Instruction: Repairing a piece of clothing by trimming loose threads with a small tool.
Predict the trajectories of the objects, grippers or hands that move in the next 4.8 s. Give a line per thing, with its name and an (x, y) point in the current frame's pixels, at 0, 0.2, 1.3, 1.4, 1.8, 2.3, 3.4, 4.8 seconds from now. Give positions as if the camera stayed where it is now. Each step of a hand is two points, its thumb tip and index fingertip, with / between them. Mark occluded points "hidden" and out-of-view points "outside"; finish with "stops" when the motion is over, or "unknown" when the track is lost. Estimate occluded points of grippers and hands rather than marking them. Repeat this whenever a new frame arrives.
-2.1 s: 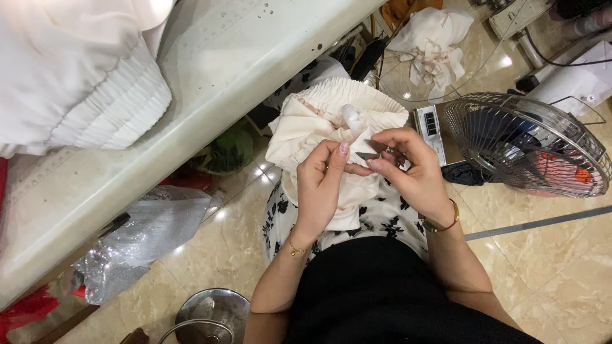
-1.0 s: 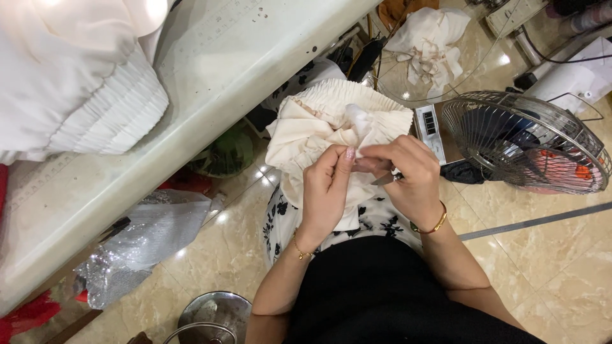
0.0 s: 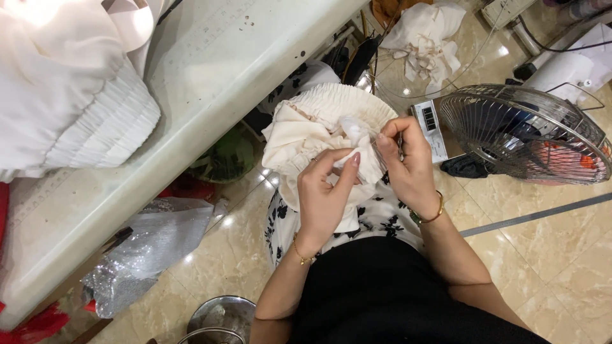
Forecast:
cream garment with elastic waistband: (327, 132) (324, 133) (322, 134) (323, 134) (322, 136) (319, 147) (317, 133) (317, 136)
small metal thread snips: (400, 148) (393, 151) (398, 145) (394, 154) (399, 155) (409, 197) (369, 164) (358, 153)
left hand: (356, 159)/(357, 152) (349, 156)/(351, 148) (356, 163)/(353, 154) (354, 161)/(355, 153) (345, 158)/(352, 154) (325, 177)/(336, 176) (333, 145)/(341, 156) (334, 148)/(345, 152)
right hand: (380, 137)/(387, 136) (374, 165)/(395, 134) (390, 152)/(395, 118) (371, 165)/(374, 126) (374, 149)/(379, 148) (381, 171)/(390, 166) (363, 142)/(365, 141) (357, 160)/(343, 135)

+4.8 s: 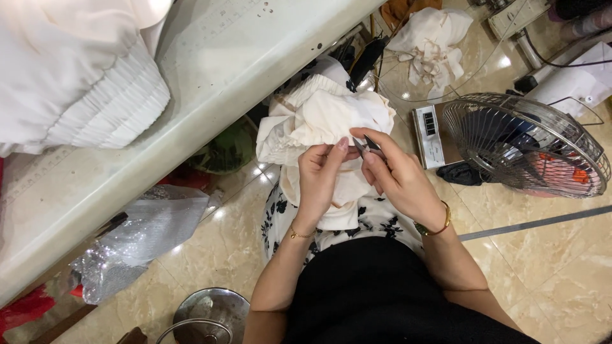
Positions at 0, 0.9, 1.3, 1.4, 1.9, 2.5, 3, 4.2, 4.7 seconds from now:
small metal thread snips: (369, 150) (372, 153) (373, 153) (373, 153) (374, 153) (375, 154) (402, 169) (389, 173) (401, 158)
left hand: (343, 144)/(353, 149) (349, 148)/(356, 154) (350, 151)/(361, 154) (349, 151)/(361, 152) (351, 151)/(357, 156) (353, 152)/(362, 154) (358, 153)/(362, 158) (362, 158)/(359, 163) (358, 152)/(359, 157)
right hand: (368, 157)/(355, 131) (367, 158)/(358, 133) (367, 159)/(362, 133) (367, 160)/(362, 133) (368, 160)/(362, 134) (370, 159)/(363, 135) (372, 155)/(377, 141) (375, 155)/(374, 144) (377, 147)/(379, 139)

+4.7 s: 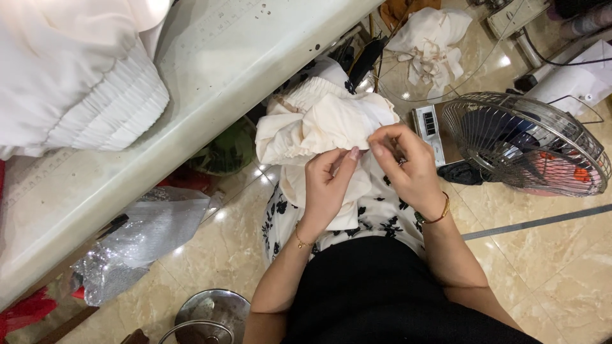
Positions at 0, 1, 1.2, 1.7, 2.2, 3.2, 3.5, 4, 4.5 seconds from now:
small metal thread snips: (399, 157) (404, 161) (413, 159) (410, 163) (393, 170) (385, 173) stops
left hand: (356, 152)/(357, 156) (336, 143)/(348, 145) (336, 142)/(346, 151) (344, 145)/(341, 167) (343, 144)/(342, 164) (340, 151)/(340, 172) (342, 150)/(346, 162) (346, 149)/(346, 168) (346, 150)/(352, 160)
right hand: (375, 146)/(377, 139) (401, 134)/(391, 142) (423, 134)/(411, 138) (409, 139)/(405, 127) (388, 160)/(384, 136) (372, 163)/(377, 137) (370, 163)/(377, 139) (366, 165)/(370, 143) (371, 160)/(377, 139)

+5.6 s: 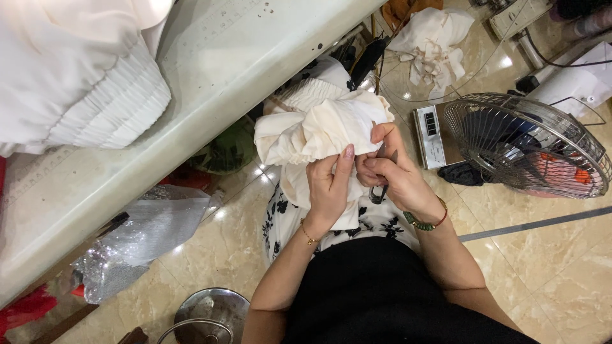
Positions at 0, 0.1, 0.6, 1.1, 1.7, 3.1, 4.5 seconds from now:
small metal thread snips: (383, 172) (383, 172) (384, 171) (384, 171) (382, 169) (371, 167) (390, 156)
left hand: (350, 150)/(349, 171) (351, 150)/(350, 170) (350, 152)/(360, 171) (344, 151)/(346, 172) (348, 150)/(353, 163) (337, 144)/(342, 144) (348, 149)/(353, 149)
right hand: (370, 163)/(375, 144) (369, 163)/(374, 144) (370, 156)/(377, 136) (369, 158)/(376, 138) (366, 159)/(373, 140) (368, 144)/(343, 127) (359, 147)/(362, 137)

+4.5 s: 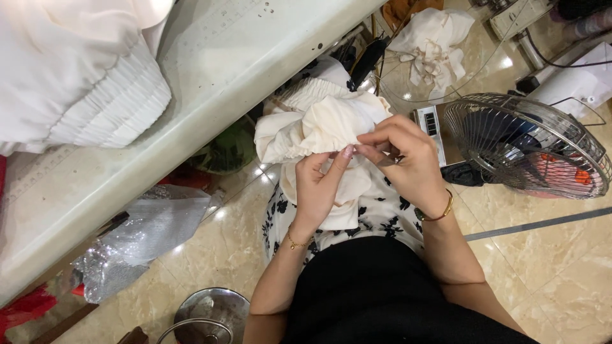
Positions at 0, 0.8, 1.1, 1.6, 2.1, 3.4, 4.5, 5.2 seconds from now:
small metal thread snips: (390, 159) (388, 154) (380, 156) (384, 163) (370, 150) (383, 152) (412, 155) (411, 154)
left hand: (349, 151)/(353, 151) (345, 153)/(350, 154) (348, 152)/(353, 155) (334, 144)/(339, 161) (336, 145)/(341, 163) (338, 148)/(343, 163) (339, 147)/(344, 162) (332, 150)/(325, 146)
right hand: (359, 149)/(363, 139) (373, 141)/(366, 146) (365, 142)/(364, 149) (364, 159)/(385, 140) (352, 161)/(366, 135) (368, 162)/(381, 139) (399, 148)/(390, 128) (396, 153)/(394, 134)

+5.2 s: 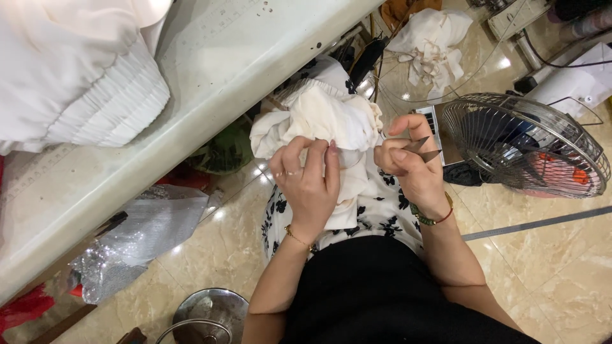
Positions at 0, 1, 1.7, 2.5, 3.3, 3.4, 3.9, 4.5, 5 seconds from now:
small metal thread snips: (411, 153) (419, 156) (378, 161) (371, 155) (418, 136) (434, 129) (383, 158) (378, 149) (373, 147)
left hand: (332, 150)/(325, 145) (344, 151)/(347, 133) (339, 143)/(342, 139) (337, 144)/(340, 138) (338, 145)/(342, 142) (335, 143)/(341, 143) (345, 148)/(348, 144) (339, 142)/(345, 141) (336, 142)/(341, 140)
right hand: (397, 152)/(395, 133) (399, 148)/(405, 138) (374, 168)/(372, 150) (359, 163)/(353, 139) (398, 125)/(402, 128) (416, 121)/(415, 125) (357, 148)/(363, 141) (369, 152)/(379, 131) (359, 156)/(373, 136)

